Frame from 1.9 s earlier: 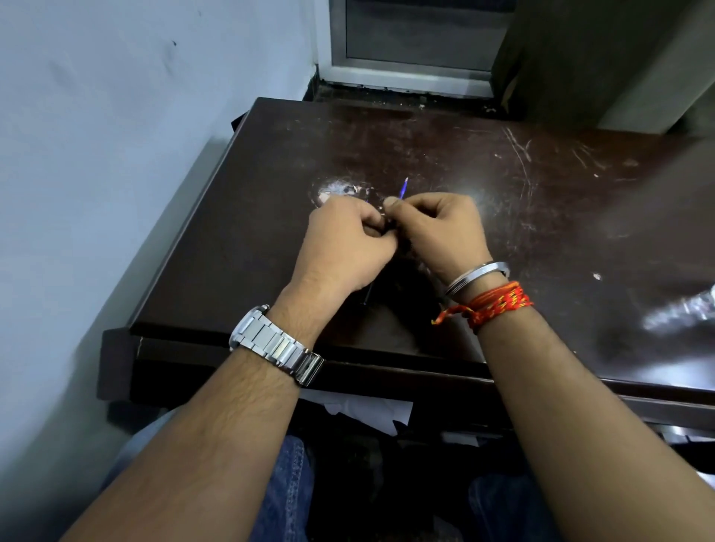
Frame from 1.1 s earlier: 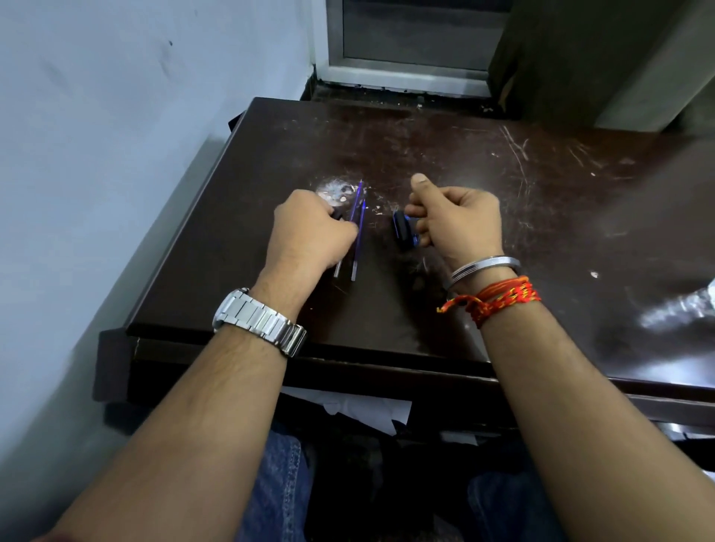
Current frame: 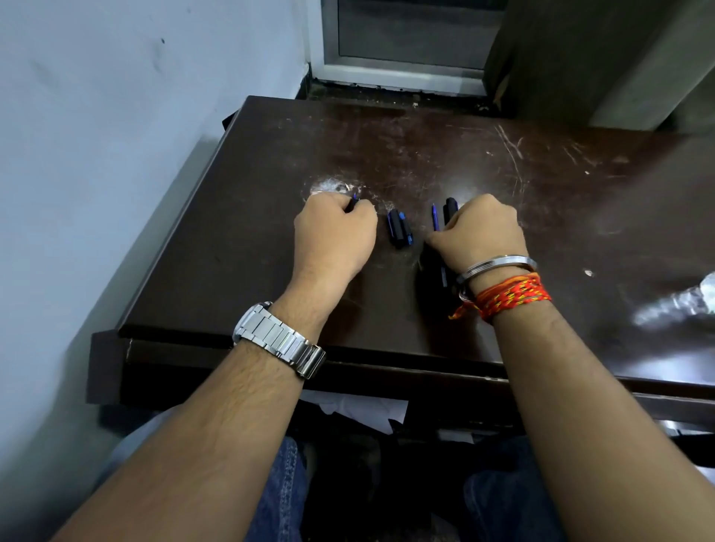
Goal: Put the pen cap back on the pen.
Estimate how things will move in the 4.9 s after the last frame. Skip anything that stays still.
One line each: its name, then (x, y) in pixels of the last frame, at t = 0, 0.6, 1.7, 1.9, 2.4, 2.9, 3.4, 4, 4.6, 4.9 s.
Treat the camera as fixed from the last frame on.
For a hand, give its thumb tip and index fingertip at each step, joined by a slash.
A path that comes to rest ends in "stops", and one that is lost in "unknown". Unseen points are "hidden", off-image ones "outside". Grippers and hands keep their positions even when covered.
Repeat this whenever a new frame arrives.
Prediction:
black pen barrel: (350, 208) (382, 253) (398, 239) (392, 239) (379, 207) (380, 215) (398, 233) (400, 234) (396, 228) (390, 222)
black pen grip with blue tip: (406, 229) (406, 229) hidden hidden (403, 223) (402, 226) (447, 143) (436, 138) (413, 156) (401, 170)
blue ink refill: (436, 224) (430, 224) (412, 166) (415, 150) (380, 158) (384, 161) (414, 193) (416, 193) (405, 195) hidden
left hand: (356, 214)/(350, 235) (405, 229)/(400, 220) (415, 242)/(407, 228) (409, 225)/(403, 209) (392, 190)/(381, 171) (395, 195)/(384, 177) (415, 232)/(412, 219) (420, 234)/(415, 227) (411, 227)/(411, 215) (404, 217)/(405, 199)
right hand: (436, 230)/(452, 228) (424, 230)/(455, 233) (409, 185)/(409, 208) (433, 171)/(417, 199) (410, 226)/(406, 228) (412, 226)/(404, 229) (443, 166)/(436, 154) (432, 161)/(427, 150) (415, 174)/(408, 169) (403, 181)/(396, 187)

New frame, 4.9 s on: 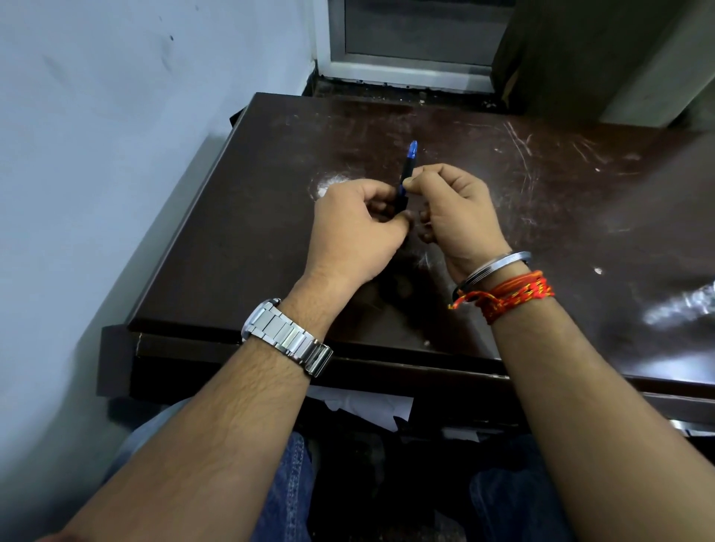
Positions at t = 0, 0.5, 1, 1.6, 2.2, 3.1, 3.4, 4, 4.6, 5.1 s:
black pen barrel: (398, 218) (398, 216) (398, 214) (397, 214) (400, 215) (400, 213) (399, 213) (400, 215) (382, 238) (395, 250)
black pen cap with blue clip: hidden hidden hidden hidden hidden hidden hidden hidden (403, 228) (445, 168)
black pen grip with blue tip: (409, 165) (413, 166) (406, 171) (415, 171) (412, 169) (410, 170) (409, 169) (415, 169) (392, 180) (410, 195)
left hand: (411, 213)/(413, 195) (414, 213)/(411, 192) (411, 213)/(411, 199) (411, 211)/(409, 197) (412, 213)/(406, 197) (412, 213)/(409, 199) (411, 211)/(406, 199) (412, 210)/(404, 197) (402, 214)/(393, 207) (418, 230)/(407, 219)
right hand: (411, 177)/(405, 183) (419, 171)/(438, 170) (407, 176)/(437, 170) (398, 177)/(417, 160) (404, 172)/(404, 167) (401, 175)/(406, 166) (401, 181)/(407, 170) (400, 171)/(410, 171) (405, 232)/(412, 234) (448, 176)/(438, 178)

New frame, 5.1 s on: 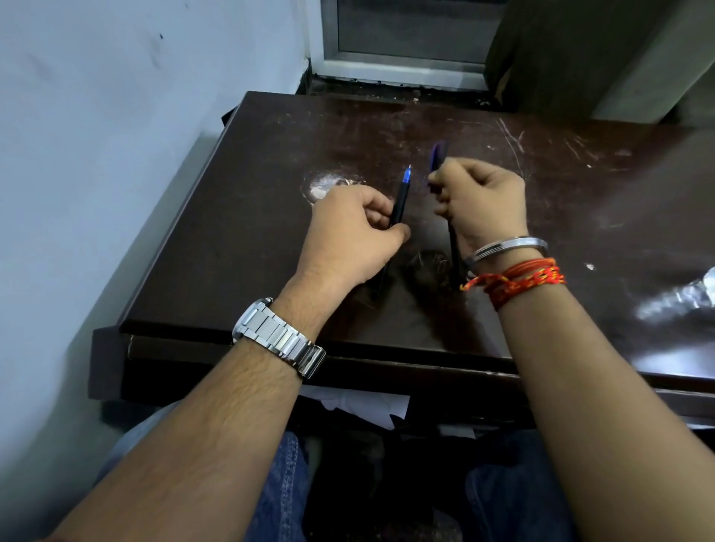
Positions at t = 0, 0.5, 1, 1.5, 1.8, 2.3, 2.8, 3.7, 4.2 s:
black pen barrel: (388, 248) (399, 247) (398, 224) (394, 252) (377, 245) (472, 249) (474, 252) (456, 248) (456, 248)
black pen cap with blue clip: (437, 165) (433, 156) (410, 163) (398, 177) (388, 170) (475, 189) (462, 208) (451, 206) (451, 204)
black pen grip with blue tip: (402, 192) (417, 199) (402, 195) hidden hidden hidden hidden hidden hidden
black capped pen: (455, 246) (455, 246) (455, 246) (455, 246) (455, 246) (455, 246) (453, 237) (440, 226) (440, 228)
left hand: (411, 228)/(399, 217) (420, 236)/(411, 226) (409, 212)/(383, 183) (393, 221)/(370, 203) (375, 212)/(363, 200) (363, 203)/(342, 201) (373, 230)/(344, 234) (368, 230)/(351, 237) (373, 223)/(349, 236)
right hand: (439, 173)/(430, 175) (429, 169)/(423, 163) (402, 160)/(402, 140) (387, 180)/(392, 154) (369, 193)/(375, 204) (471, 197)/(474, 213) (445, 215)/(472, 227) (429, 208)/(459, 216) (429, 201)/(461, 221)

